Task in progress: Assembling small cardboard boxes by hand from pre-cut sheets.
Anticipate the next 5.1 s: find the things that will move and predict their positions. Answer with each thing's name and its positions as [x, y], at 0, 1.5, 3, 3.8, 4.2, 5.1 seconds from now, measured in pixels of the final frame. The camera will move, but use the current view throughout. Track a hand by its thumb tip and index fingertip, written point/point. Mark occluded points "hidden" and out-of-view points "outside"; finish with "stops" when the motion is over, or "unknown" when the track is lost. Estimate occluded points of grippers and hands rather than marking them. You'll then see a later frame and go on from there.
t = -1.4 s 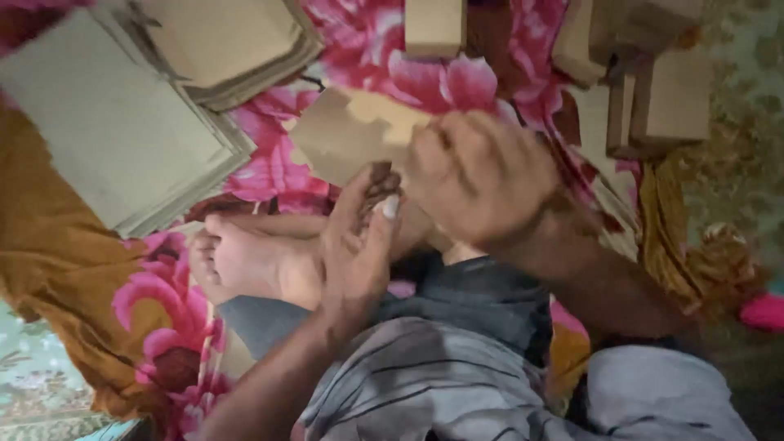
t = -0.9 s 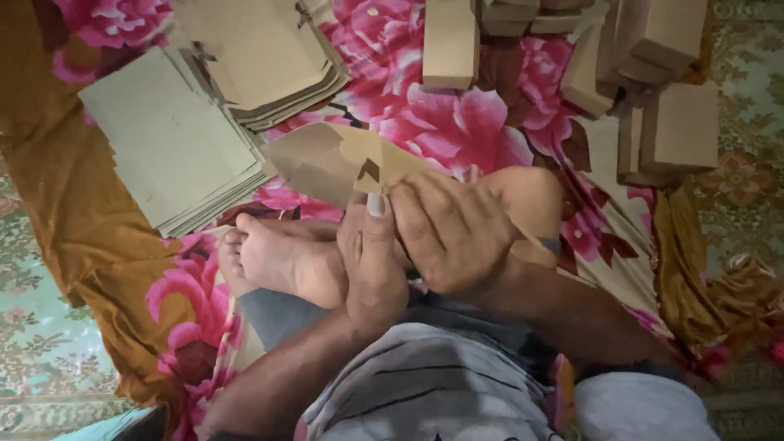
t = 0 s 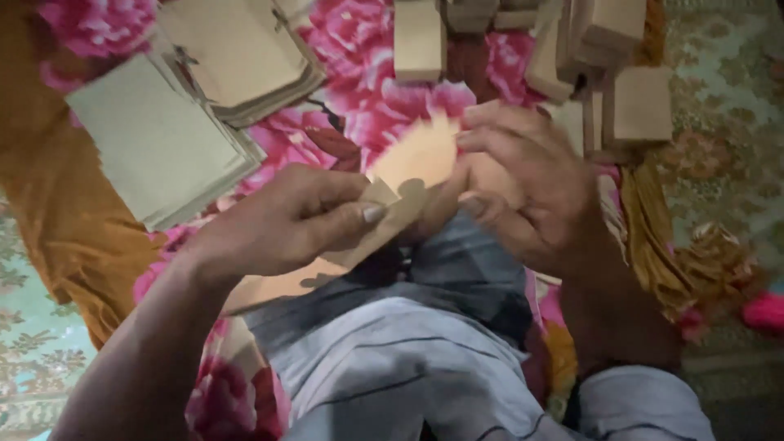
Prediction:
partly folded brown cardboard box: [380, 208] [352, 266] [361, 267] stops
left hand: [377, 215]/[348, 241] [393, 288]/[404, 292] [413, 289]/[423, 298] [421, 290]/[425, 306] [425, 288]/[430, 302] [416, 287]/[421, 299]
right hand: [467, 194]/[461, 142] [445, 265]/[440, 263] [453, 302]/[439, 264] [461, 301]/[444, 266] [462, 297]/[444, 265] [464, 290]/[464, 272]

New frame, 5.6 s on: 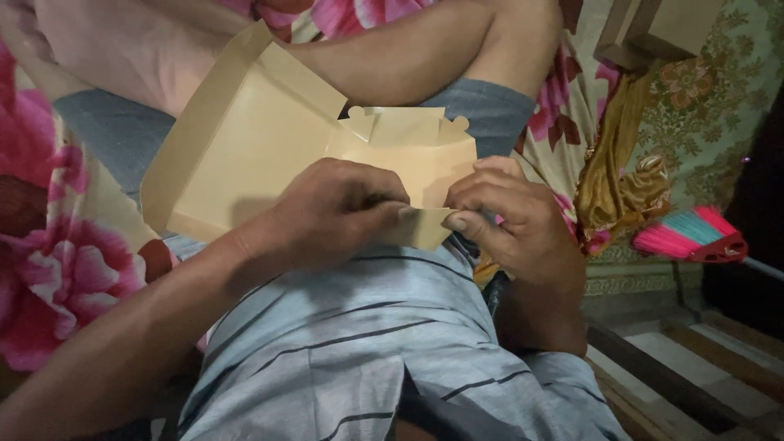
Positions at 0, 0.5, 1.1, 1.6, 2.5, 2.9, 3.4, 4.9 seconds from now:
partly folded brown cardboard box: [316, 145] [314, 145] [383, 88] [396, 54] outside outside outside [420, 113]
left hand: [405, 201]/[415, 211] [406, 212]/[417, 210] [406, 115]/[401, 122] [428, 133]/[420, 125] [424, 118]/[411, 139] [417, 120]/[431, 134] [423, 110]/[428, 105] [476, 212]/[486, 213]
right hand: [446, 214]/[456, 225] [444, 198]/[445, 203] [474, 156]/[491, 103] [424, 136]/[459, 67] [457, 131]/[464, 96] [457, 131]/[463, 101] [456, 119]/[461, 95] [564, 74]/[532, 43]

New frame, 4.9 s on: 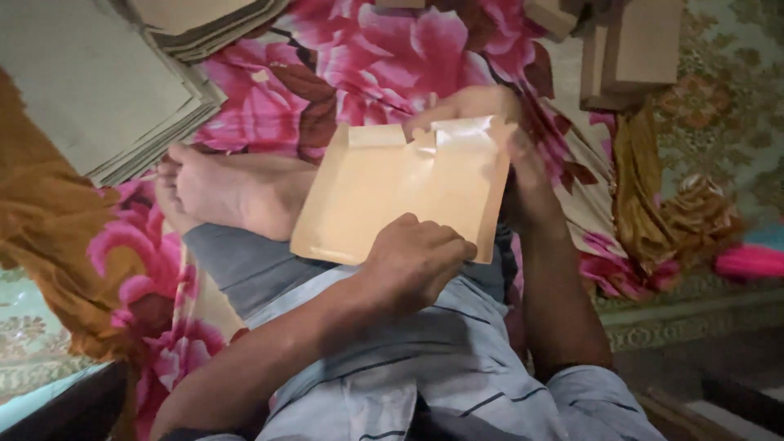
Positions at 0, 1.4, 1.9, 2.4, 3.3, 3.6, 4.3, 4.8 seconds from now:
partly folded brown cardboard box: [404, 190] [399, 203] [407, 204] [381, 221] [377, 214] [371, 206] [353, 193] [348, 194]
left hand: [460, 253]/[470, 253] [390, 148]/[397, 138] [406, 163]/[402, 142] [364, 223]/[386, 224] [378, 233]/[390, 230] [384, 231]/[395, 226] [354, 228]/[371, 246] [371, 209]/[383, 220]
right hand: [507, 137]/[485, 122] [455, 157]/[453, 146] [462, 157]/[466, 150] [420, 279]/[449, 245] [469, 272]/[458, 245] [438, 264]/[437, 254] [432, 263]/[423, 238] [412, 276]/[416, 233]

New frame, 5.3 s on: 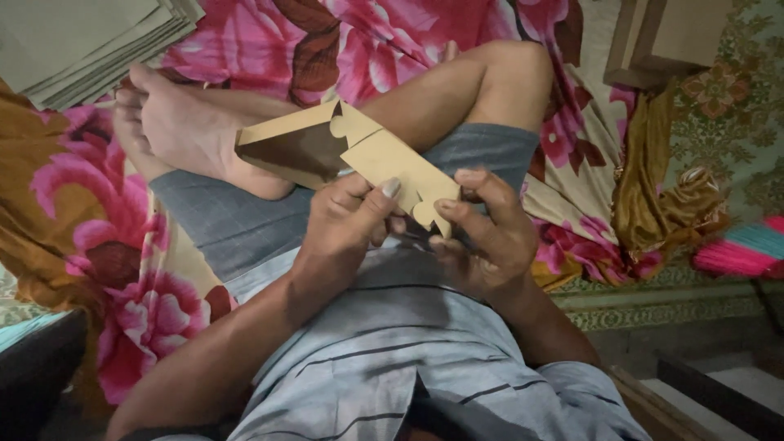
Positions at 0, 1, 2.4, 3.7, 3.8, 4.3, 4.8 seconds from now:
partly folded brown cardboard box: [355, 149] [365, 152] [416, 90] [405, 107] [402, 104] [396, 110] [392, 111]
left hand: [391, 181]/[402, 208] [404, 191]/[410, 202] [416, 175]/[422, 202] [420, 195]/[430, 195] [413, 192]/[423, 200] [404, 197]/[413, 215] [405, 217]/[426, 220]
right hand: [434, 242]/[440, 206] [446, 227]/[454, 185] [422, 227]/[449, 198] [444, 221]/[453, 230] [447, 220]/[457, 224] [444, 215]/[453, 217] [438, 217]/[450, 223]

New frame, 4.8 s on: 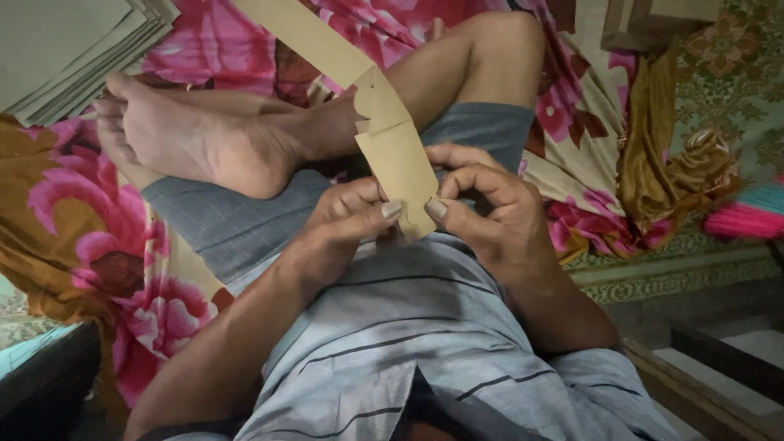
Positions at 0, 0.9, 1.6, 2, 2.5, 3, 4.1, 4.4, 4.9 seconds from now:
partly folded brown cardboard box: [374, 98] [350, 128] [360, 103] [361, 105] [349, 105] [348, 114] [347, 117] [321, 97] [328, 74]
left hand: [396, 207]/[419, 208] [384, 205]/[403, 213] [397, 171]/[402, 199] [388, 169]/[393, 197] [386, 172]/[388, 203] [398, 172]/[402, 197] [396, 177]/[403, 190] [375, 158]/[381, 171] [371, 150]/[367, 171]
right hand: [432, 205]/[444, 210] [424, 212]/[434, 214] [414, 207]/[427, 186] [406, 217]/[419, 207] [417, 208]/[432, 205] [418, 205]/[437, 204] [406, 184]/[423, 175] [393, 212]/[397, 182] [380, 196]/[378, 197]

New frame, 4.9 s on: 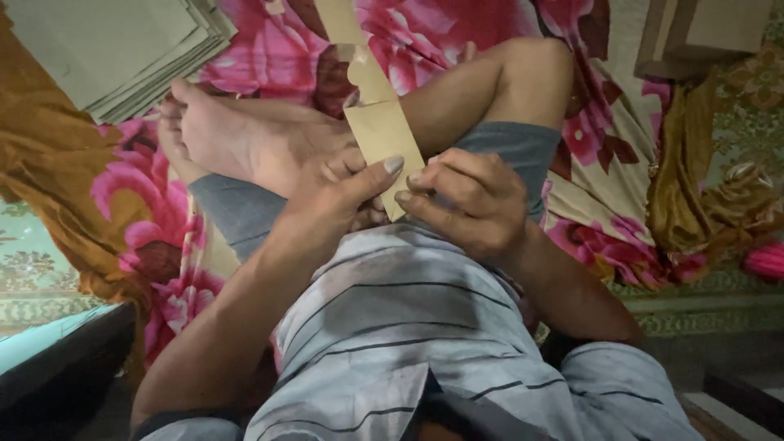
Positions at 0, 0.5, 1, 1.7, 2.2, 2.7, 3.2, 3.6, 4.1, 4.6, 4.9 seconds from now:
partly folded brown cardboard box: [368, 88] [354, 80] [374, 77] [445, 118] [430, 117] [427, 117] [432, 119] [430, 124] [433, 119] [443, 149] [446, 174]
left hand: [401, 159]/[395, 179] [387, 147]/[379, 169] [350, 128]/[350, 154] [359, 153]/[406, 178] [404, 172]/[409, 175] [399, 167]/[404, 174] [397, 167]/[392, 156] [398, 173]/[390, 155] [385, 172]/[393, 155] [355, 158]/[362, 125] [323, 151]/[335, 118]
right hand: [406, 202]/[404, 203] [394, 189]/[393, 191] [413, 148]/[416, 152] [590, 113]/[577, 136] [541, 162]/[542, 162] [533, 175]/[532, 175] [495, 211]/[504, 212] [555, 90]/[542, 101] [505, 66]/[507, 65] [557, 155]/[581, 132] [553, 182]/[567, 158]

